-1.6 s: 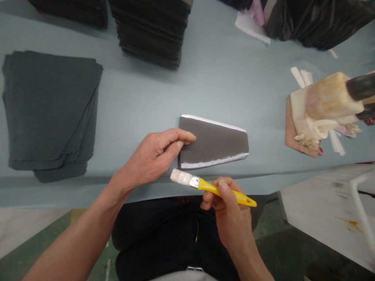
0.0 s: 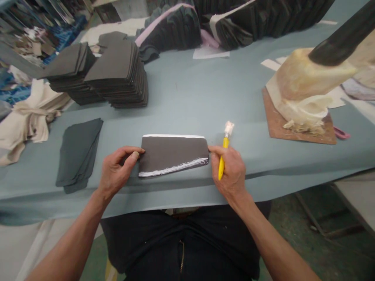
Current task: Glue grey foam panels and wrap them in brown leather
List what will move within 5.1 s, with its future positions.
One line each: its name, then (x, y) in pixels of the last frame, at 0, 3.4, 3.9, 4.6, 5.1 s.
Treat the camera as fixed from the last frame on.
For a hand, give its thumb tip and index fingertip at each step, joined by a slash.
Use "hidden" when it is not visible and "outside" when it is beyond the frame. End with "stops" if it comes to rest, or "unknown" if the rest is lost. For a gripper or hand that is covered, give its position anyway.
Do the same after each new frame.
yellow-handled glue brush: (225, 148) hidden hidden (200, 167) (219, 158)
brown leather piece: hidden hidden hidden (140, 163) (157, 166)
grey foam panel with white edges: (174, 154) (144, 141) stops

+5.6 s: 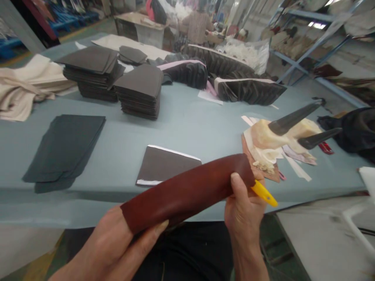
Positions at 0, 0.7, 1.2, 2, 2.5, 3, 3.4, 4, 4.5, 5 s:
yellow-handled glue brush: (262, 191) (234, 157) (228, 162) (221, 168) (220, 166) (220, 166) (220, 165) (221, 159) stops
brown leather piece: (189, 193) (184, 154) (178, 165) (181, 167) (181, 167) (180, 167) (178, 166) (174, 165) stops
left hand: (151, 229)/(154, 207) (154, 148)/(146, 149) (155, 161)/(143, 162) (154, 166)/(144, 168) (153, 166)/(145, 169) (152, 167)/(146, 169) (151, 168)/(146, 168) (149, 164)/(144, 166) (149, 165)/(140, 167) (148, 165)/(139, 165)
right hand: (234, 172)/(243, 174) (212, 158)/(229, 154) unknown

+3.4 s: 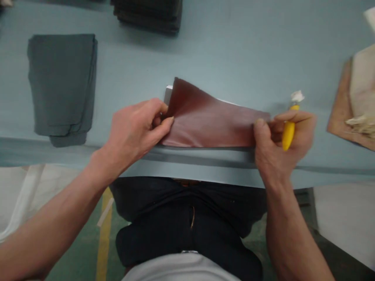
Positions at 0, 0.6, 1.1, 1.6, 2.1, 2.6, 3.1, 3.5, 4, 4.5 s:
yellow-handled glue brush: (291, 121) (296, 109) (291, 108) stops
brown leather piece: (211, 121) (205, 118) (205, 117) (203, 116) stops
left hand: (169, 123)/(163, 123) (166, 117)/(160, 119) (167, 118)/(156, 121) (166, 119)/(154, 118) (166, 119)/(154, 119) (165, 119)/(153, 123) (165, 118)/(155, 117) stops
right hand: (255, 124)/(275, 122) (255, 124)/(270, 120) (252, 120)/(267, 116) (254, 115)/(265, 113) (253, 114)/(265, 112) (254, 114)/(265, 113) (252, 114)/(264, 114) (251, 115)/(263, 114) (251, 116)/(262, 115) (250, 119)/(262, 116)

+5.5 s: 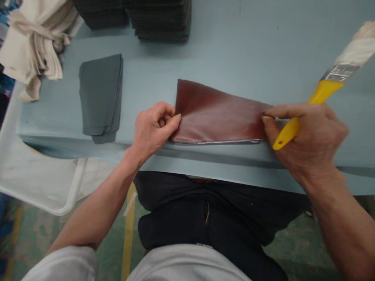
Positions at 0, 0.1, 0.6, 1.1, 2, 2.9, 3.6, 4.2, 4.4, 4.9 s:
yellow-handled glue brush: (319, 95) (320, 95) (321, 94) (319, 93) (336, 96) (243, 140) (244, 136) (250, 132) (246, 120) (248, 105)
left hand: (177, 118)/(172, 121) (177, 119)/(172, 121) (172, 115)/(171, 109) (203, 155)/(211, 134) (202, 155)/(206, 127) (207, 156)/(202, 125) (216, 133)/(219, 109) (212, 111)/(207, 86) (210, 109)/(207, 86) (210, 108)/(207, 86)
right hand: (264, 118)/(269, 114) (262, 120)/(269, 113) (255, 122)/(267, 115) (254, 121)/(266, 116) (255, 123)/(265, 121) (215, 152)/(215, 147) (217, 147)/(220, 140) (222, 144)/(225, 139) (217, 132)/(217, 126) (222, 123)/(221, 111)

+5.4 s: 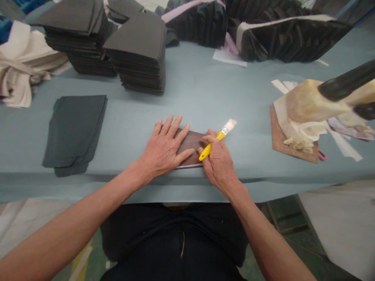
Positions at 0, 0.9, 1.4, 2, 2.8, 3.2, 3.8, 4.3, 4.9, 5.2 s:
yellow-handled glue brush: (217, 139) (233, 130) (198, 132) (216, 135) (217, 134) (218, 135) (218, 135) (205, 137) (228, 142) (237, 140)
left hand: (192, 151)/(188, 127) (187, 144)/(185, 127) (181, 144)/(182, 127) (176, 140)/(167, 121) (189, 159)/(199, 139) (193, 157)/(186, 129) (188, 162)/(183, 131) (180, 155)/(182, 133) (180, 152)/(182, 133) (179, 152)/(181, 133)
right hand: (201, 150)/(201, 140) (207, 143)/(209, 131) (186, 142)/(184, 131) (200, 146)/(200, 135) (204, 148)/(201, 134) (203, 146)/(201, 134) (202, 147)/(201, 135) (192, 151)/(191, 136) (208, 149)/(212, 136) (215, 146)/(222, 134)

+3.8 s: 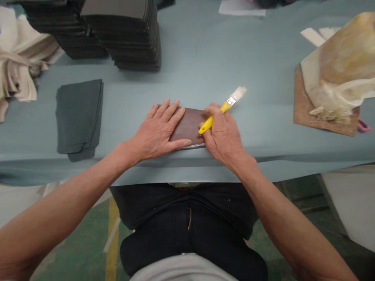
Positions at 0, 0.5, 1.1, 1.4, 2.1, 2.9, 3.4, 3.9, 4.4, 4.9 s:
yellow-handled glue brush: (222, 110) (207, 114) (234, 117) (246, 115) (268, 127) (254, 126) (254, 124) (255, 123) (255, 123) (253, 120)
brown leather piece: (190, 126) (187, 125) (190, 126) (192, 126) (196, 125) (201, 127) (177, 120) (179, 126) (183, 128) (187, 123)
left hand: (189, 143)/(184, 110) (181, 136)/(182, 112) (181, 133)/(182, 112) (180, 133)/(182, 112) (193, 129)/(192, 108) (204, 125)/(204, 103) (219, 126)/(218, 106) (228, 146)/(227, 115) (222, 156)/(229, 125) (209, 150)/(206, 119)
right hand: (205, 126)/(203, 112) (193, 131)/(191, 114) (212, 128)/(216, 113) (220, 124)/(227, 110) (242, 132)/(244, 125) (235, 127)/(235, 124) (238, 126)/(236, 122) (241, 125)/(237, 121) (242, 124)/(238, 121) (230, 126)/(236, 119)

